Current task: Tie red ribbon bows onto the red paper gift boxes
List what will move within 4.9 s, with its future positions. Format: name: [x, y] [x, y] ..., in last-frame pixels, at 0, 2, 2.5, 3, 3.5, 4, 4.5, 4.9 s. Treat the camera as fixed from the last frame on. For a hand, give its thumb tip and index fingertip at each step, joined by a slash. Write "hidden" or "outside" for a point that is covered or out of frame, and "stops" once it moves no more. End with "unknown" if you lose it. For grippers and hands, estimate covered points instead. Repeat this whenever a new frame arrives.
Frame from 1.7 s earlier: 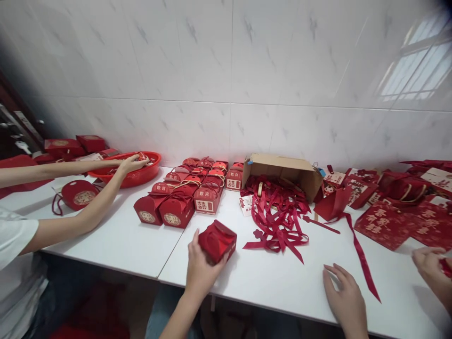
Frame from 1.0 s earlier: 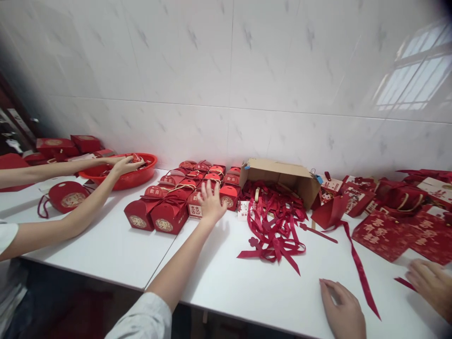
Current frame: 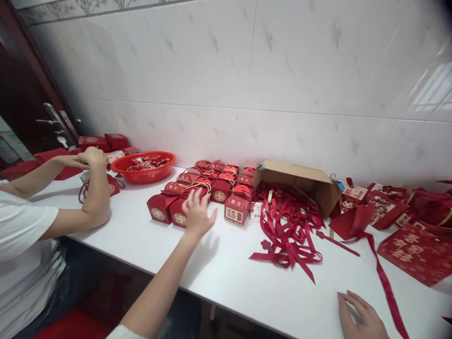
red gift box with gold lettering: [160, 207] [190, 228] [238, 240] stops
red satin ribbon: [263, 256] [263, 256] [280, 255] [277, 290] [259, 317] outside outside outside
left hand: [215, 209]/[210, 196] [187, 225]/[181, 212] [276, 265]/[283, 262] [278, 303]/[278, 314] outside unknown
right hand: [340, 298]/[338, 298] [342, 297]/[339, 295] [344, 295]/[340, 293] [285, 313]/[271, 328] [274, 301]/[264, 303] [309, 293]/[299, 294] [374, 304]/[368, 302] [420, 338]/[408, 333]

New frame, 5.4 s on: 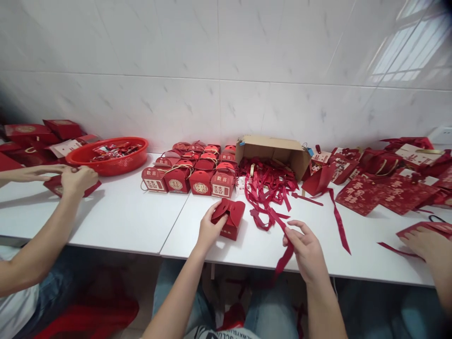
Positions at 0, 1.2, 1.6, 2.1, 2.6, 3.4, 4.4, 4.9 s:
red gift box with gold lettering: [229, 218] [237, 243] [236, 243] [237, 245] [235, 244] [230, 244] [237, 242] [237, 242]
red satin ribbon: [287, 252] [250, 248] [246, 248] [248, 250] [247, 256] [242, 254] [214, 232] [213, 243]
left hand: [226, 214]/[222, 202] [234, 232]/[239, 231] [234, 229]/[241, 227] [236, 220]/[240, 220] [223, 228]/[224, 224] [215, 231]/[214, 223] [190, 238]/[188, 247] [210, 256]/[214, 256]
right hand: [286, 228]/[287, 225] [243, 232]/[247, 227] [248, 228]/[247, 221] [244, 221]/[239, 219] [270, 201]/[264, 200] [232, 222]/[231, 234] [266, 233]/[264, 236] [259, 270]/[249, 270]

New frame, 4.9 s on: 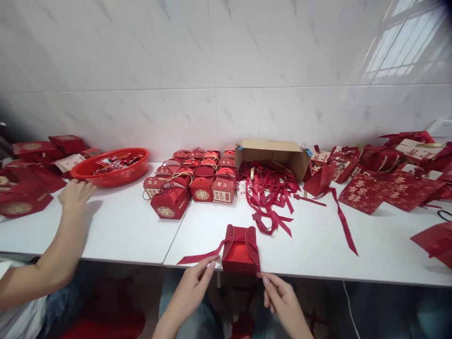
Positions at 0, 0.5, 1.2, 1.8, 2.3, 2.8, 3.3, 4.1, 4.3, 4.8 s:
red satin ribbon: [215, 250] [213, 235] [229, 234] [235, 240] [236, 240] [234, 237] [234, 240] [236, 240] [236, 240] [238, 195]
right hand: [263, 277]/[253, 277] [260, 276]/[248, 279] [265, 272]/[258, 264] [257, 267]/[249, 262] [278, 235]/[270, 231] [268, 211]/[263, 209] [260, 195]/[259, 198] [263, 186]/[261, 191] [264, 183]/[260, 188] [248, 192]/[238, 199]

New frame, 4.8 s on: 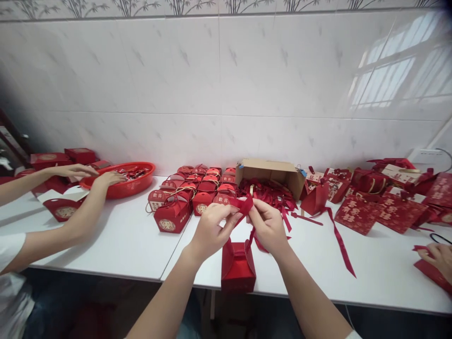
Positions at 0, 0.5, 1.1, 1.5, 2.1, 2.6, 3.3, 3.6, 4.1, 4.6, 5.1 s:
red satin ribbon: [242, 207] [237, 229] [236, 229] [243, 232] [240, 256] [239, 256] [239, 256] [239, 257] [240, 257] [243, 248] [236, 252]
left hand: [238, 215]/[239, 218] [239, 221]/[242, 232] [237, 233]/[245, 235] [211, 249]/[215, 227] [181, 277]/[180, 267] [225, 254]/[224, 240] [230, 257]/[218, 264] [229, 258]/[216, 260] [227, 260]/[219, 247] [239, 247]/[241, 248] [222, 248]/[221, 246]
right hand: [251, 204]/[242, 211] [249, 225]/[235, 227] [253, 231]/[237, 224] [279, 231]/[270, 224] [305, 259]/[300, 256] [262, 248]/[256, 244] [251, 254]/[261, 269] [256, 254]/[266, 266] [261, 256]/[267, 270] [249, 251]/[244, 244] [242, 248]/[240, 251]

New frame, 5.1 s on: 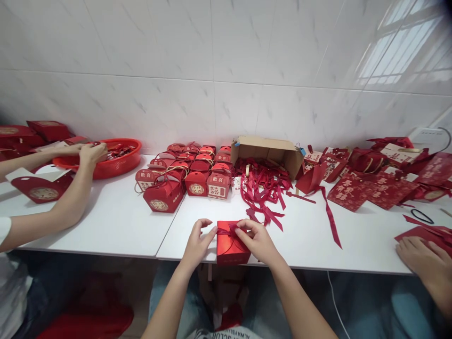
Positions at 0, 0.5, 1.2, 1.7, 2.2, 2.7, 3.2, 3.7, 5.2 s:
red satin ribbon: [230, 232] [228, 231] [230, 229] [230, 232] [231, 229] [237, 234] [238, 236] [235, 237] [242, 236]
left hand: [216, 228]/[214, 226] [222, 229]/[217, 238] [228, 233]/[227, 236] [225, 234]/[227, 234] [226, 227]/[228, 224] [228, 235]/[229, 235] [227, 233]/[230, 233] [226, 233]/[231, 234] [237, 229]/[232, 239]
right hand: [236, 229]/[234, 231] [234, 229]/[231, 231] [233, 231]/[234, 232] [234, 234]/[227, 231] [231, 232]/[228, 240] [243, 226]/[237, 226] [245, 240]/[242, 235] [237, 231]/[232, 233] [245, 219]/[247, 219]

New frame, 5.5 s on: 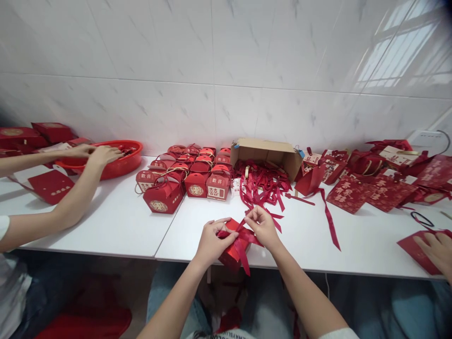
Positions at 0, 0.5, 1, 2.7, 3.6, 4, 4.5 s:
red gift box with gold lettering: [234, 245] [233, 244] [237, 247] [364, 221] stops
red satin ribbon: [241, 236] [240, 236] [239, 238] [367, 209] stops
red gift box with cord handle: [163, 198] [163, 198] [163, 198] [163, 198] [198, 217] [213, 225] [211, 220]
left hand: [236, 232]/[229, 241] [236, 233]/[234, 233] [238, 235]/[233, 236] [205, 234]/[207, 221] unknown
right hand: [245, 217]/[255, 220] [244, 228]/[245, 228] [241, 219]/[241, 227] [328, 230]/[352, 227] [313, 239]/[318, 234] [314, 238]/[320, 233] [334, 246]/[333, 243]

